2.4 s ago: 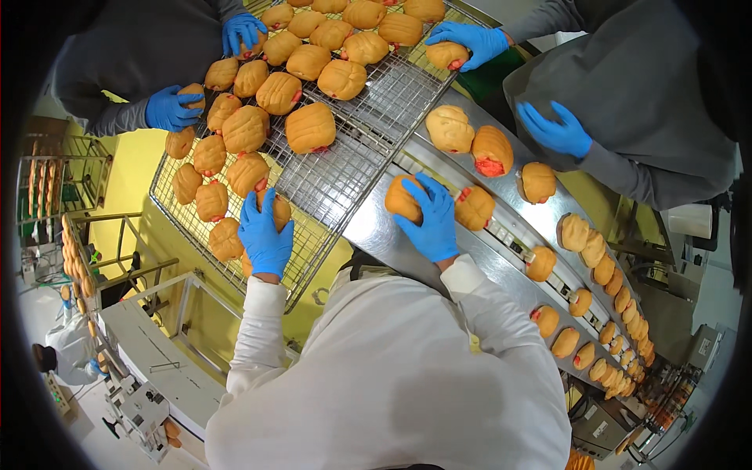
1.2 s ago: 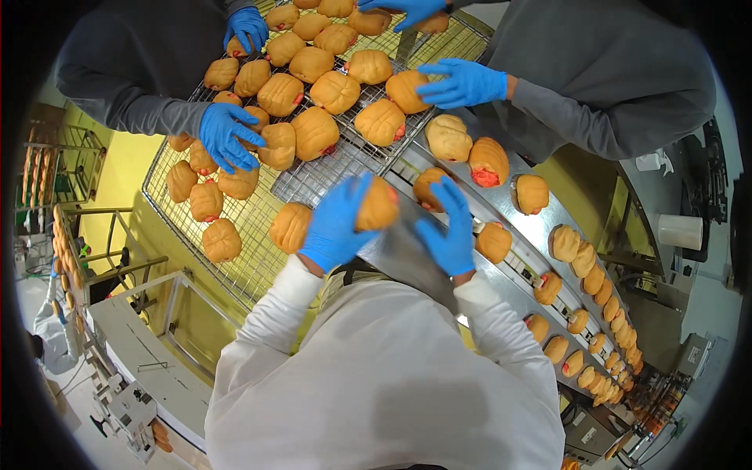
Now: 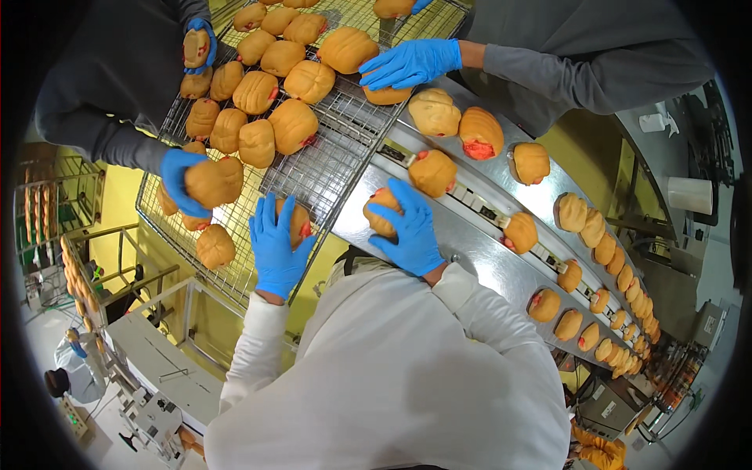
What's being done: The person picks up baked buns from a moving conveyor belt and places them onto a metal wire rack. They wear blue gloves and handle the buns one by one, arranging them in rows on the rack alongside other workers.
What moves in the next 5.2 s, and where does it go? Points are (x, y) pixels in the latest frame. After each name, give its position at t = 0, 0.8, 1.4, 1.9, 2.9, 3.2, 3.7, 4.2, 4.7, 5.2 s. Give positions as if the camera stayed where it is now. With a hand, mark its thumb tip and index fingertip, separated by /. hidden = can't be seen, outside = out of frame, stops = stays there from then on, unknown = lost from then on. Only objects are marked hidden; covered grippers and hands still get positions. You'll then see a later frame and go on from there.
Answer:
golden bun: (383, 211) (617, 310) (617, 310) (617, 310) (617, 310) (617, 310) (617, 310) hidden hidden hidden
golden bun: (293, 223) (390, 233) (432, 176) (614, 302) (614, 302) (614, 302) (614, 302) (614, 302) (614, 302) hidden
golden bun: (293, 126) (296, 124) (367, 141) (379, 144) (411, 250) (442, 212) (623, 333) stops
golden bun: (256, 142) (256, 142) (322, 177) (400, 235) (631, 344) stops
golden bun: hidden hidden hidden (287, 115) (289, 107) (351, 156) (399, 238) (423, 193) (591, 298) (591, 298)
golden bun: hidden hidden (259, 161) (259, 161) (259, 161) (259, 161) (252, 168) (336, 197) (399, 235) (447, 183)
golden bun: hidden hidden hidden hidden hidden hidden hidden (264, 139) (268, 139) (390, 232)
left hand: (303, 237)/(288, 197) (324, 145)/(300, 115) (339, 193)/(315, 153) (392, 176)/(382, 125) (320, 126)/(298, 83) (371, 176)/(352, 126) (312, 162)/(289, 128) (343, 210)/(332, 159) (294, 151)/(263, 119) (383, 245)/(392, 199)
right hand: (374, 238)/(372, 207) (391, 248)/(383, 216) (409, 187)/(421, 149) (396, 257)/(398, 218) (394, 267)/(396, 225) (413, 227)/(419, 188) (388, 261)/(387, 218) (412, 210)/(426, 167) (391, 255)/(389, 215) (407, 201)/(422, 160)

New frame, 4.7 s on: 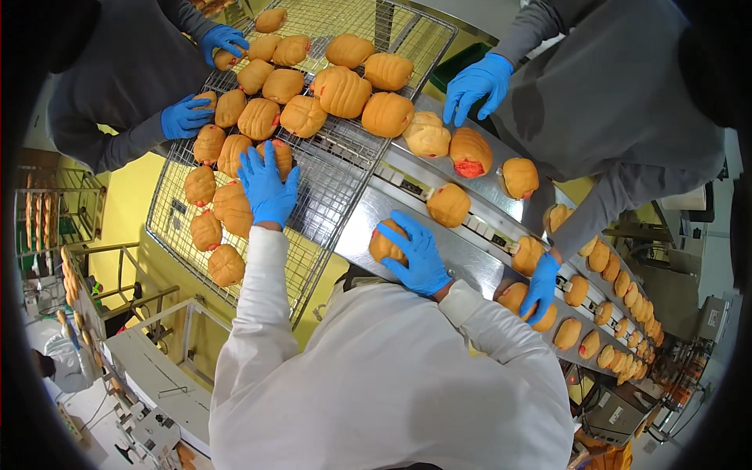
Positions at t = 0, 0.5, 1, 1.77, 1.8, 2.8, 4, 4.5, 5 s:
golden bun: (389, 241) (432, 196) (528, 259) (528, 259) (528, 259) (528, 259) hidden hidden hidden
golden bun: (274, 159) (382, 241) (404, 261) (452, 209) (452, 209) (452, 209) (452, 209) hidden hidden
golden bun: (241, 216) (241, 216) (260, 217) (391, 248) (396, 247) (584, 306) stops
golden bun: hidden hidden (279, 168) (279, 168) (279, 168) (391, 254) (607, 313) stops
golden bun: hidden hidden hidden (242, 146) (242, 146) (270, 162) (429, 204) (588, 300) (588, 300)
golden bun: hidden hidden hidden hidden hidden hidden (341, 209) (398, 252) (579, 316)
golden bun: (303, 116) (303, 116) (303, 116) (303, 116) (303, 116) (303, 116) (303, 116) (305, 117) (373, 229)
left hand: (297, 171)/(269, 141) (377, 256)/(384, 213) (284, 214)/(263, 188) (366, 240)/(368, 192) (362, 232)/(361, 182) (284, 171)/(270, 139) (356, 231)/(333, 181) (322, 128)/(312, 90) (373, 249)/(372, 209)
right hand: (384, 265)/(382, 228) (398, 215)/(410, 177) (404, 286)/(394, 251) (392, 266)/(388, 231) (391, 274)/(384, 240) (391, 269)/(379, 238) (415, 215)/(428, 184) (394, 272)/(393, 233) (392, 254)/(389, 212)

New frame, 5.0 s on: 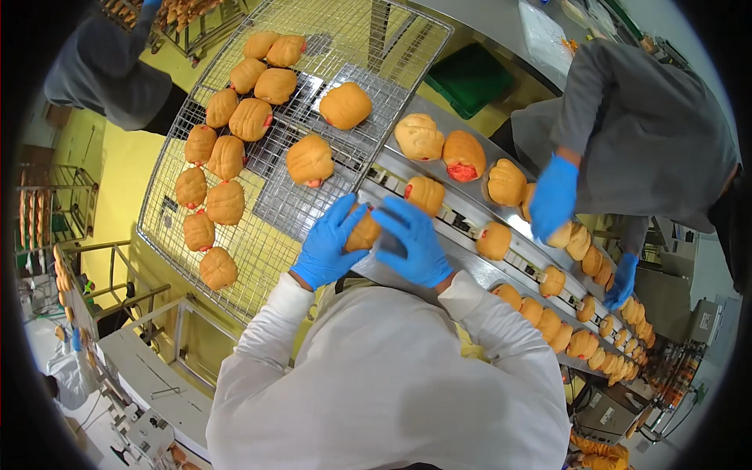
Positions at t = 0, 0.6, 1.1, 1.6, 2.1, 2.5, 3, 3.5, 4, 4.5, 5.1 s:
golden bun: (361, 229) (415, 185) (582, 331) (582, 331) (582, 331) (582, 331) (582, 331) (582, 331) (582, 331) hidden hidden
golden bun: (309, 160) (308, 184) (392, 261) (413, 195) (589, 321) (589, 321) (589, 321) (589, 321) (589, 321) (589, 321) hidden
golden bun: (345, 106) (345, 106) (349, 104) (373, 220) (388, 255) (413, 194) stops
golden bun: (224, 202) (224, 202) (224, 202) (224, 202) (245, 201) (346, 234) (394, 263) (418, 194) stops
golden bun: hidden hidden hidden hidden (366, 150) (366, 150) (374, 159) (390, 246) (412, 259) (537, 323) (537, 323)
golden bun: hidden hidden hidden (249, 124) (249, 124) (249, 124) (249, 124) (249, 124) (346, 142) (396, 270) (425, 213)
golden bun: hidden hidden hidden hidden hidden hidden hidden (254, 79) (254, 79) (254, 79) (356, 208)
left hand: (363, 249)/(362, 208) (320, 196)/(297, 160) (357, 123)/(350, 80) (377, 251)/(372, 203) (265, 206)/(238, 183) (360, 259)/(343, 207) (382, 174)/(378, 133) (377, 251)/(369, 212) (353, 159)/(338, 119) (355, 201)/(343, 164) (360, 210)/(335, 171)
right hand: (382, 253)/(379, 212) (408, 200)/(415, 168) (374, 271)/(375, 234) (400, 221)/(406, 183) (386, 281)/(375, 240) (386, 249)/(394, 211) (394, 282)/(378, 248) (387, 243)/(390, 205) (396, 268)/(397, 233) (375, 278)/(376, 243) (401, 231)/(406, 188)

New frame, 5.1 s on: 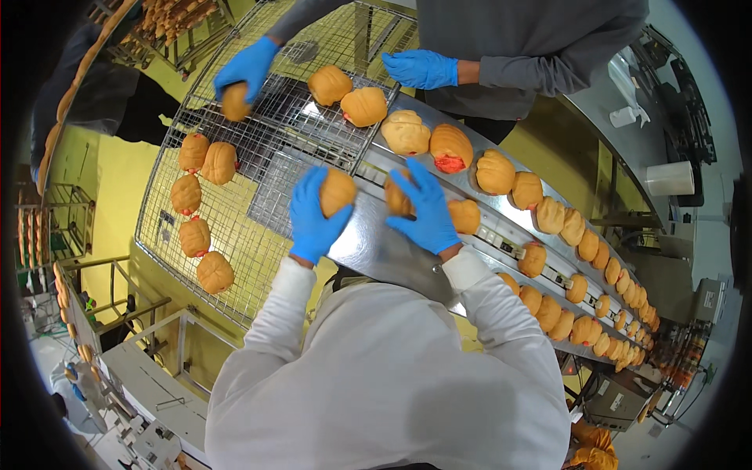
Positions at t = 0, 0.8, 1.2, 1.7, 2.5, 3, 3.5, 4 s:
golden bun: (401, 192) (588, 300) (588, 300) (588, 300) (588, 300) (588, 300) hidden hidden
golden bun: (336, 192) (376, 238) (569, 281) (569, 281) (569, 281) (569, 281) (569, 281) hidden
golden bun: (219, 162) (247, 171) (388, 251) (399, 259) (450, 210) stops
golden bun with red filling: (194, 236) (194, 236) (194, 236) (243, 224) (410, 241) (442, 238) (455, 264) (428, 203)
golden bun: (214, 273) (214, 273) (214, 273) (251, 271) (374, 257) (422, 202) (457, 221) (586, 279)
golden bun with red filling: hidden (323, 141) (323, 141) (323, 141) (323, 141) (323, 141) (323, 141) (348, 159)
left hand: (348, 205)/(322, 169) (267, 175)/(248, 153) (318, 214)/(296, 188) (258, 248)/(234, 223) (382, 275)/(389, 241) (425, 203)/(425, 183) (460, 220)/(460, 198) (352, 170)/(348, 141)
right hand: (390, 224)/(392, 180) (382, 253)/(377, 216) (382, 266)/(374, 236) (393, 282)/(396, 239) (404, 265)/(409, 226) (431, 260)/(460, 232) (438, 274)/(461, 250) (387, 219)/(405, 174)

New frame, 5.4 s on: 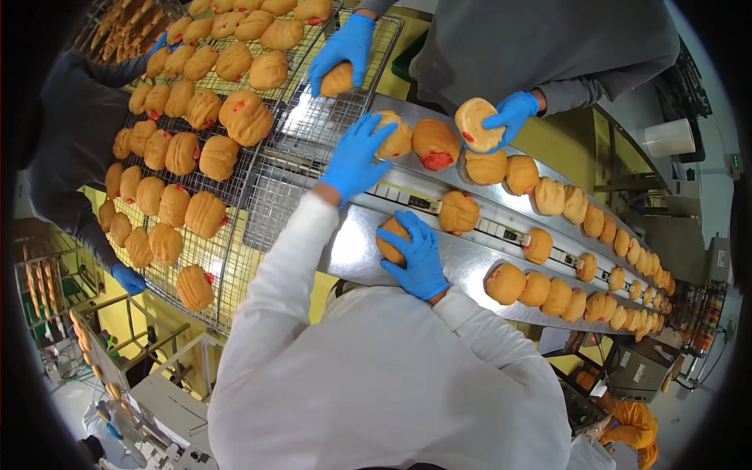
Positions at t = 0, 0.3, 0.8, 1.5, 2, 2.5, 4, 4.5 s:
golden bun: (394, 241) (409, 203) (335, 167) stops
pale bun: (390, 135) (383, 143) (329, 163) (281, 153) (488, 212) stops
dark bun with large red patch: (435, 143) (435, 143) (435, 143) (358, 123) (366, 136) (513, 229) stops
golden bun: hidden hidden hidden hidden hidden hidden (271, 176) (340, 171)
golden bun: hidden hidden hidden hidden hidden (297, 108) (406, 245) (448, 255)
left hand: (387, 163)/(395, 127) (386, 163)/(393, 129) (351, 195)/(351, 155) (329, 175)/(327, 158) (326, 169)/(332, 157) (324, 128)/(322, 99) (306, 212)/(314, 176) (375, 201)/(396, 176)
right hand: (383, 264)/(381, 231) (399, 213)/(419, 183) (387, 160)/(400, 137) (348, 140)/(367, 105) (341, 157)/(375, 118) (373, 203)/(380, 180) (396, 264)/(416, 225) (443, 262)/(462, 235)

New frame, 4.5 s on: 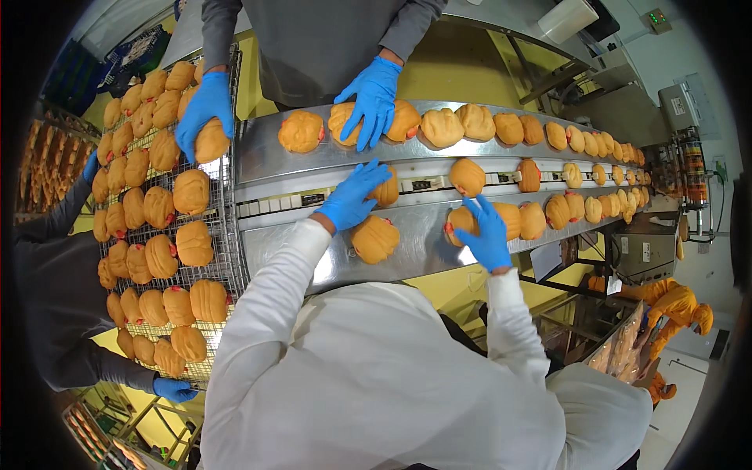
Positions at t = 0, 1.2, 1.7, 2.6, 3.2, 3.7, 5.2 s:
golden bun: (382, 186) (322, 199) (322, 199) (322, 199) (322, 199) hidden hidden
golden bun: (375, 239) (269, 205) (314, 211) (314, 211) (314, 211) (314, 211) hidden
golden bun: (301, 132) (301, 132) (273, 178) (330, 188) (330, 188) (330, 188) hidden
golden bun: (194, 243) (194, 243) (194, 237) (258, 204) (483, 175) stops
golden bun: (209, 301) (209, 301) (209, 301) (215, 289) (265, 244) (410, 181) (410, 181)
golden bun: hidden (182, 304) (182, 304) (182, 304) (182, 304) (183, 296) (375, 234)
golden bun: hidden (153, 306) (153, 306) (153, 306) (153, 306) (153, 306) (253, 204)
left hand: (375, 205)/(387, 173) (289, 231)/(295, 215) (227, 238)/(190, 220) (243, 294)/(208, 269) (207, 317)/(174, 299) (202, 299)/(173, 291) (281, 218)/(258, 186)
right hand: (460, 232)/(467, 201) (343, 193)/(338, 175) (274, 195)/(255, 165) (267, 213)/(253, 183) (286, 260)/(258, 240) (277, 261)/(258, 238) (363, 231)/(364, 196)

